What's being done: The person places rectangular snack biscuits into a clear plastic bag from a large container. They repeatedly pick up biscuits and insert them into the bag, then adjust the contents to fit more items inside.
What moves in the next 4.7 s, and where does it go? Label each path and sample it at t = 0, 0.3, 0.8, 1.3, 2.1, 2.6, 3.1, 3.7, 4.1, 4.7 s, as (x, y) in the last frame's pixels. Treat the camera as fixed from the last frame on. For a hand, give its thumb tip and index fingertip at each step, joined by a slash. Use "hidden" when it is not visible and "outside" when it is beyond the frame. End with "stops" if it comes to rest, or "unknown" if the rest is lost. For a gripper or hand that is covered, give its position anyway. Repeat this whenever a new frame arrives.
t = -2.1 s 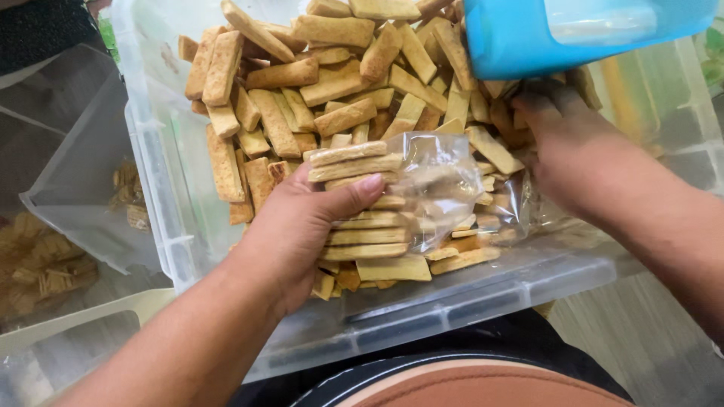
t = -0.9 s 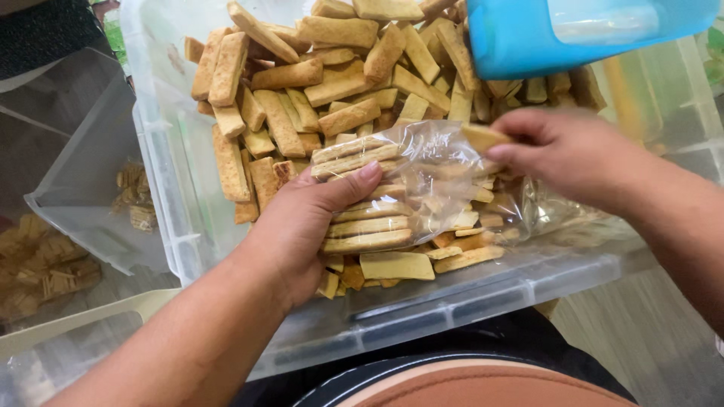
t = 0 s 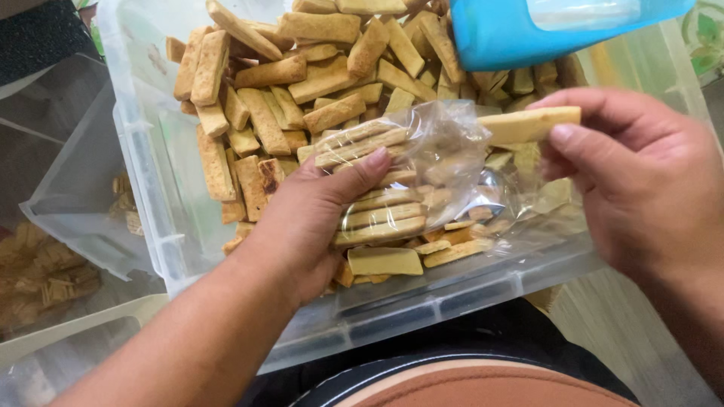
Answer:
clear plastic bag of stacked biscuits: (398, 175) (415, 185) (416, 187) (426, 202) (376, 204) (401, 202) (406, 200) (384, 199) (396, 202) (395, 211)
golden rectangular biscuit: (527, 124) (486, 151) (477, 171) (475, 192) (407, 206) (436, 185) (468, 162) (496, 162) (453, 173) (470, 180)
left hand: (377, 155)/(387, 156) (404, 158)/(404, 140) (407, 162)/(400, 151) (441, 190)/(436, 169) (349, 187)/(358, 159) (388, 179)/(390, 163) (395, 178)/(396, 157) (360, 175)/(367, 165) (387, 182)/(385, 158) (379, 186)/(388, 164)
right hand: (564, 131)/(547, 107) (527, 169)/(514, 133) (501, 181)/(504, 161) (491, 200)/(496, 181) (449, 224)/(426, 193) (446, 204)/(423, 203) (427, 209)/(419, 146) (456, 183)/(474, 192) (411, 221)/(417, 157) (441, 212)/(434, 205)

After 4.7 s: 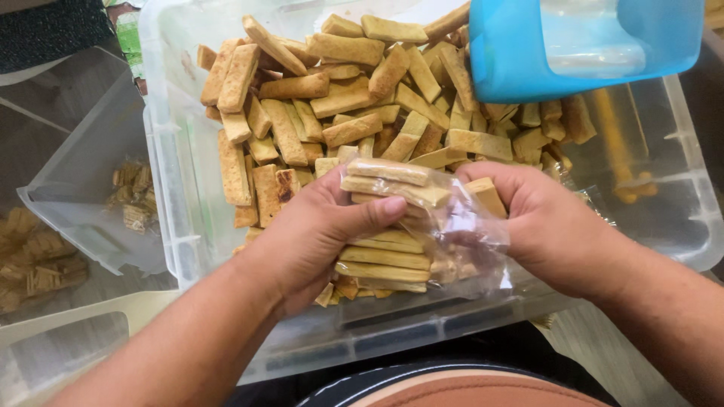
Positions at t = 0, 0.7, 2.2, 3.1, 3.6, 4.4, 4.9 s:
clear plastic bag of stacked biscuits: (409, 224) (395, 193) (418, 207) (416, 209) (396, 191) (391, 172) (389, 175)
flat yellowish rectangular biscuit: (480, 144) (480, 144) (480, 144) (480, 144) (480, 144) (503, 145) (504, 169)
left hand: (399, 200)/(406, 178) (351, 168)/(362, 162) (419, 207)/(409, 166) (421, 213)/(409, 170) (396, 198)/(384, 150) (369, 163)/(364, 139) (371, 167)/(361, 139)
right hand: (454, 229)/(446, 221) (521, 182)/(538, 124) (444, 205)/(431, 212) (446, 209)/(431, 191) (462, 240)/(458, 235) (523, 147)/(509, 142) (530, 169)/(522, 123)

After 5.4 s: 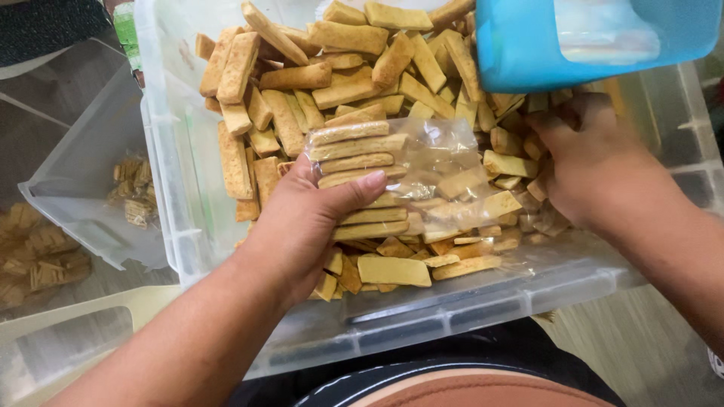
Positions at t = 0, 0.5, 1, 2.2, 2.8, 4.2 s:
clear plastic bag of stacked biscuits: (396, 177) (398, 181) (398, 180) (402, 177) (405, 196) (434, 194)
pale thin rectangular biscuit: hidden hidden hidden (508, 172) (483, 223) (480, 197)
left hand: (381, 175)/(372, 142) (385, 179)/(376, 144) (386, 177)/(377, 146) (394, 172)/(383, 139) (413, 198)/(396, 158) (422, 182)/(397, 155)
right hand: (546, 175)/(542, 117) (558, 176)/(549, 149) (567, 166)/(553, 126) (541, 138)/(510, 161) (507, 182)/(471, 210) (500, 219)/(492, 185)

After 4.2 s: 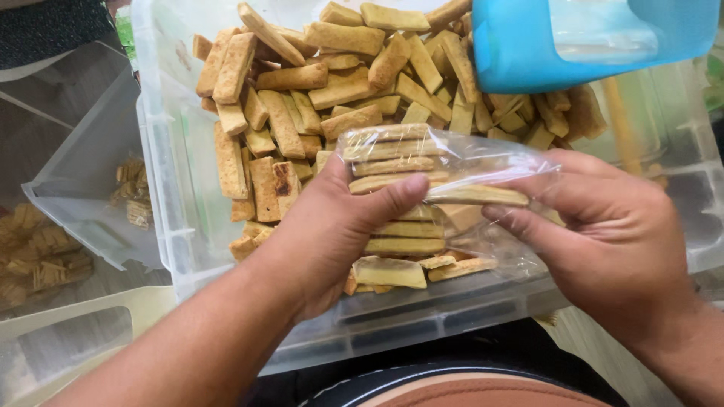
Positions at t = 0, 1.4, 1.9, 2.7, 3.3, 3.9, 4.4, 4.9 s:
clear plastic bag of stacked biscuits: (430, 192) (389, 191) (396, 211) (394, 232) (392, 241) (403, 199) (416, 198) (410, 185)
pale thin rectangular biscuit: (476, 196) (427, 200) (414, 223) hidden hidden hidden hidden hidden
left hand: (418, 180)/(394, 153) (397, 194)/(383, 147) (405, 230)/(396, 173) (397, 235)/(401, 195) (390, 257)/(403, 204) (396, 199)/(389, 166) (356, 163)/(383, 159) (354, 168)/(369, 151)
right hand: (496, 217)/(489, 184) (471, 205)/(451, 196) (453, 230)/(450, 225) (423, 274)/(404, 150) (406, 265)/(384, 172) (574, 26)/(561, 5) unknown

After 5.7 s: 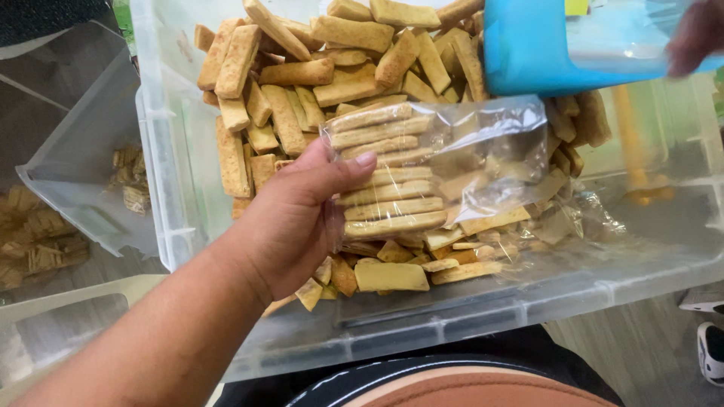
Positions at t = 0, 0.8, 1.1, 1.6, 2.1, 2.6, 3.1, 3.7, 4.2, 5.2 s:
clear plastic bag of stacked biscuits: (424, 167) (421, 183) (428, 174) (474, 149) (462, 176) (461, 192) hidden hidden hidden hidden
small white and yellow paper label: hidden hidden hidden (573, 135) (483, 189) (446, 214) hidden hidden hidden hidden
empty clear plastic bag: hidden hidden hidden hidden hidden hidden hidden hidden (465, 183) (433, 234)
left hand: (367, 155)/(381, 131) (363, 160)/(383, 126) (362, 158)/(390, 133) (417, 161)/(425, 100) (455, 194)/(471, 122) (466, 215)/(476, 134) (402, 202)/(395, 126) (406, 214)/(412, 169) (432, 228)/(434, 167) (362, 369)/(351, 347)
right hand: (655, 30)/(647, 43) (660, 33)/(658, 42) (658, 35)/(659, 44) (624, 104)/(617, 113) (537, 173)/(508, 157) (491, 211)/(495, 208) (563, 173)/(578, 160) (527, 238)/(536, 217) (452, 205)/(446, 183) (450, 208)/(444, 176)

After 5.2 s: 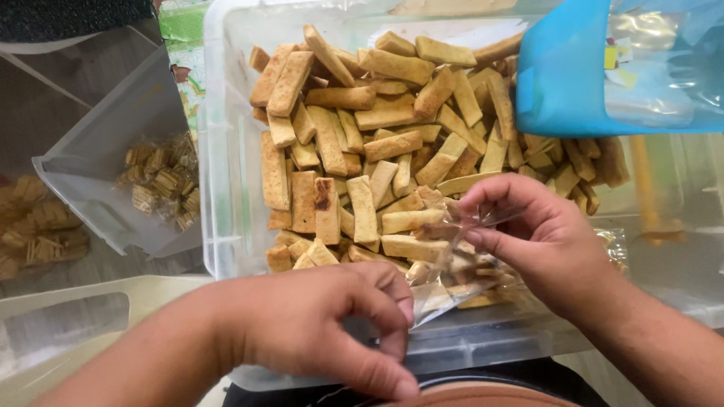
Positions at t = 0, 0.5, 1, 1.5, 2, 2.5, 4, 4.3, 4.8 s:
empty clear plastic bag: (455, 262) (476, 255) (449, 255) (462, 257) (460, 261) (449, 255) (484, 225) (451, 136) (362, 187)
left hand: (396, 400)/(380, 374) outside/(395, 394) (375, 325)/(376, 315) outside/(304, 400) (242, 405)/(230, 392) (279, 386)/(276, 377) (407, 154)/(421, 173) (451, 190)/(468, 182) (353, 140)/(379, 142)
right hand: (472, 237)/(468, 207) (475, 232)/(471, 202) (479, 222)/(480, 185) (482, 217)/(479, 204) (474, 224)/(472, 212) (482, 213)/(479, 209) (531, 98)/(514, 213) (593, 137)/(472, 83) (433, 274)/(390, 241)

